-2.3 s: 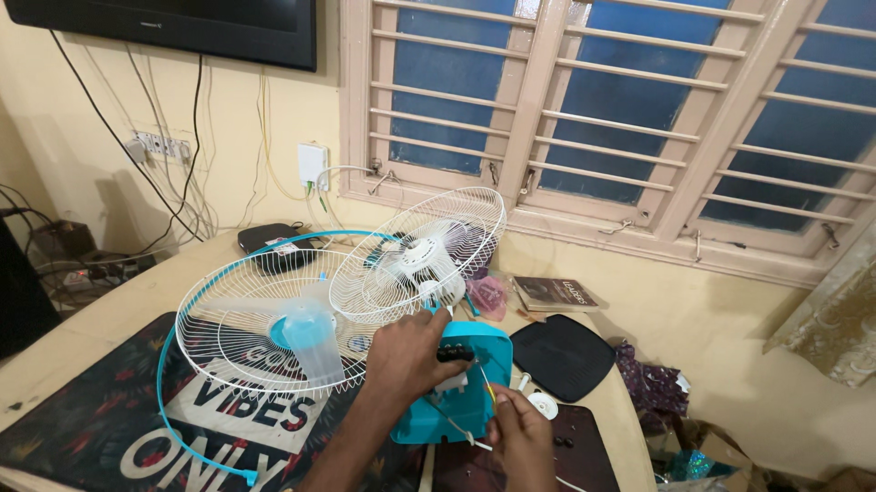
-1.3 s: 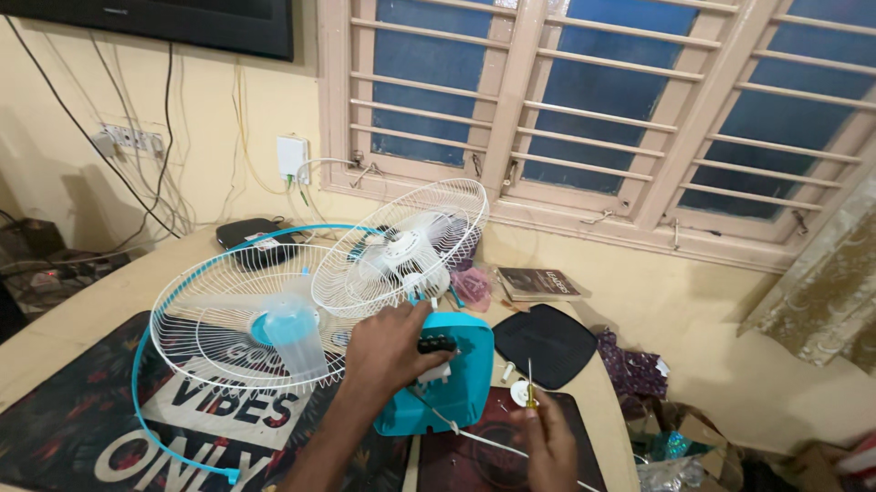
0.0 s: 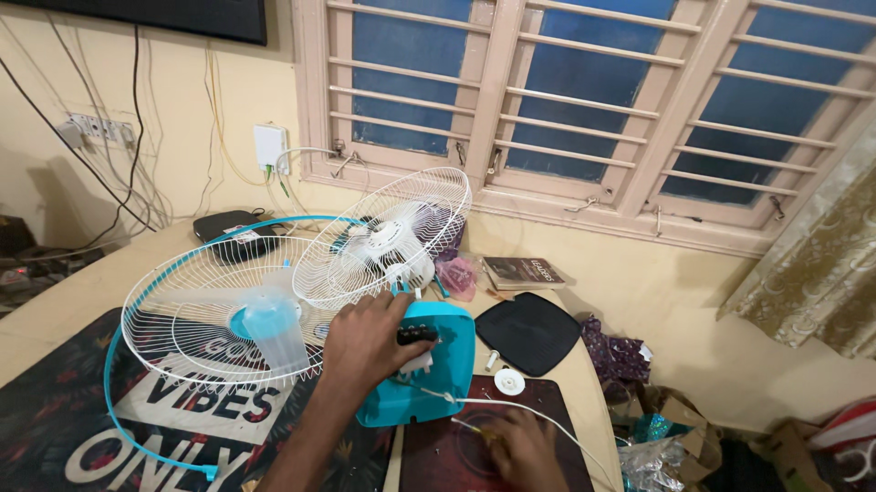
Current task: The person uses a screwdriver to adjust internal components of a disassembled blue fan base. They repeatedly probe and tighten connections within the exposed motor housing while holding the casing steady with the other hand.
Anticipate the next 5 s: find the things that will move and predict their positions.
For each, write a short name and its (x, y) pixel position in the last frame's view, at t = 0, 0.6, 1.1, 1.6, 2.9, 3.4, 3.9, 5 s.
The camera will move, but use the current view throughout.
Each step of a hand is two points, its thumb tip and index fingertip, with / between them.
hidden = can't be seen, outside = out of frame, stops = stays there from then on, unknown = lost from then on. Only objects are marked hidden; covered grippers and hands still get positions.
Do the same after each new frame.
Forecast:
right hand: (492, 448)/(486, 420) (490, 439)/(491, 415) (459, 350)/(452, 367) (443, 337)/(437, 357) (448, 358)/(451, 357) (485, 382)/(480, 375) (505, 401)/(501, 392) (504, 400)/(503, 393)

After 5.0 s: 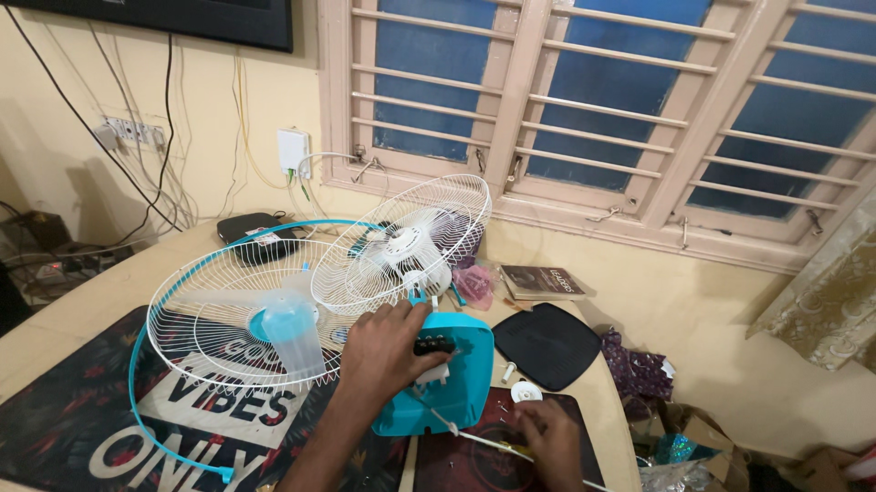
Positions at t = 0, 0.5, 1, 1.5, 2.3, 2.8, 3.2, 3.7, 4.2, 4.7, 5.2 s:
yellow-handled screwdriver: (501, 446) (501, 446) (501, 446) (501, 460) (491, 465) (450, 416) (425, 424) (413, 419) (418, 411) (412, 419) (404, 440)
left hand: (445, 360)/(422, 316) (456, 355)/(440, 301) (410, 335)/(418, 311) (389, 322)/(415, 322) (394, 368)/(407, 317) (409, 385)/(398, 335) (382, 363)/(403, 346) (411, 374)/(410, 365) stops
right hand: (520, 414)/(519, 407) (490, 403)/(488, 393) (513, 412)/(517, 408) (496, 456)/(497, 443) (482, 446)/(484, 437) (458, 409)/(452, 394) (452, 422)/(455, 381) (436, 419)/(427, 401) (434, 419)/(441, 386) (435, 424)/(434, 397) (439, 422)/(442, 392)

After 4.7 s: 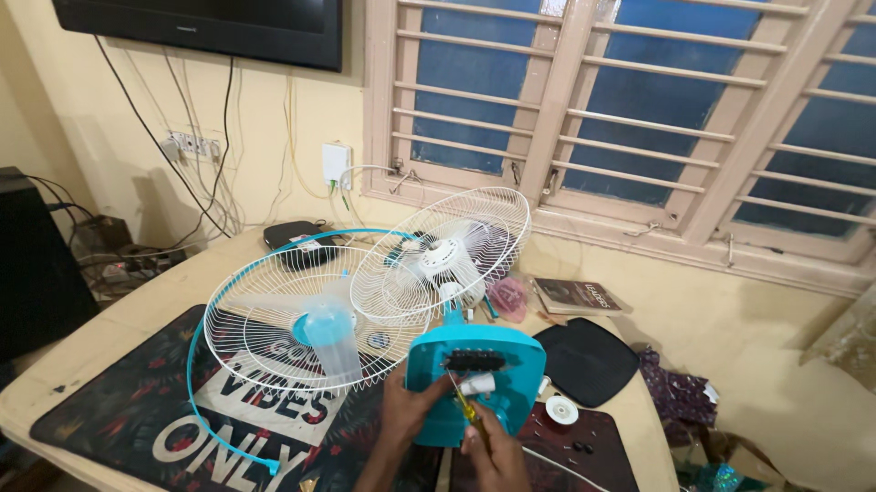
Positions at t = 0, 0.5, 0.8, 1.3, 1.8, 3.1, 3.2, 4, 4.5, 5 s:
left hand: (453, 378)/(446, 359) (452, 375)/(445, 365) (454, 380)/(447, 367) (455, 380)/(447, 365) (453, 375)/(446, 363) (452, 372)/(448, 364) (452, 372)/(449, 366) (461, 374)/(444, 334) (468, 375)/(454, 345) (469, 374)/(452, 344)
right hand: (471, 431)/(470, 404) (476, 428)/(479, 399) (477, 429)/(479, 407) (479, 429)/(477, 410) (470, 425)/(462, 405) (465, 422)/(458, 404) (466, 421)/(458, 403) (470, 418)/(467, 395) stops

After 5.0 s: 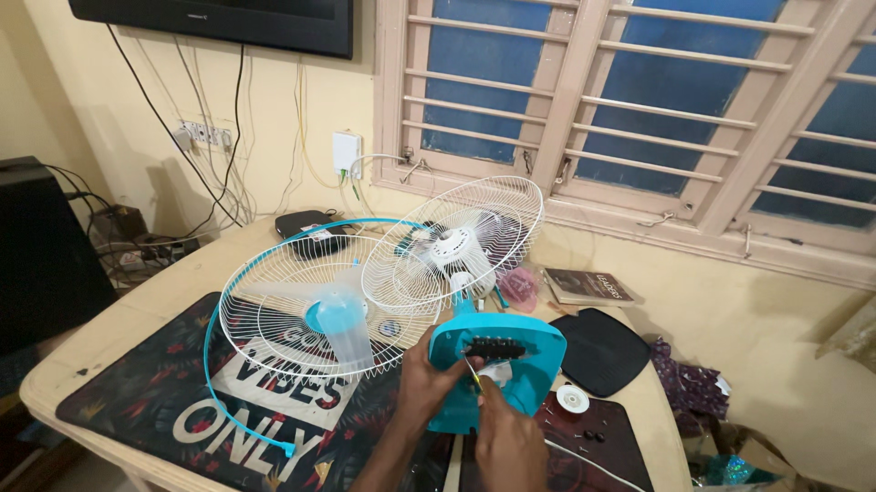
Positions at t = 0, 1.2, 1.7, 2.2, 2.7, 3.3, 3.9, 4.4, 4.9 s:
right hand: (484, 402)/(482, 378) (489, 406)/(465, 397) (483, 402)/(460, 393) (481, 403)/(463, 391) (478, 398)/(467, 389) (475, 405)/(475, 371) (484, 415)/(479, 369) (485, 405)/(461, 401) (485, 404)/(460, 396)

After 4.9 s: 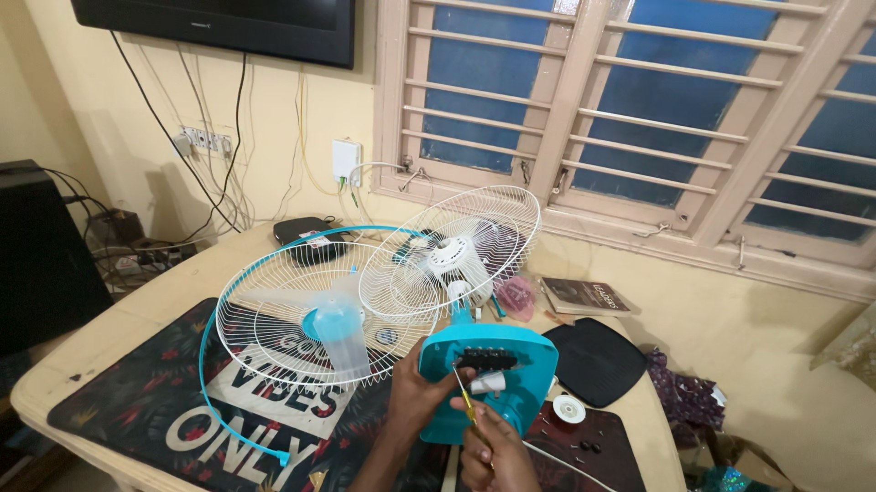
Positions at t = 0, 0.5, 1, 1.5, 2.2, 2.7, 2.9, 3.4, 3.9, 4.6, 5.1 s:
right hand: (481, 412)/(456, 405) (487, 411)/(459, 404) (484, 408)/(459, 409) (475, 403)/(459, 397) (481, 404)/(465, 400) (484, 402)/(483, 389) (483, 408)/(486, 383) (481, 406)/(486, 384) (495, 409)/(468, 410) (485, 400)/(473, 400) (481, 404)/(481, 386)

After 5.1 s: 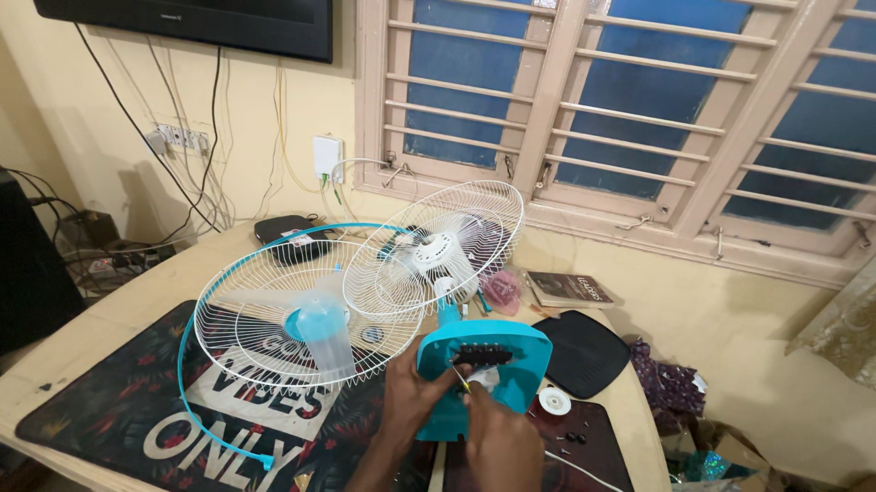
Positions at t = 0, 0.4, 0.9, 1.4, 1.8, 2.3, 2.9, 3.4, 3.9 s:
right hand: (469, 400)/(469, 383) (469, 405)/(473, 374) (480, 402)/(459, 401) (475, 402)/(451, 407) (474, 403)/(450, 408) (474, 403)/(449, 406) (465, 407)/(466, 395) (465, 412)/(468, 387) (479, 417)/(454, 410)

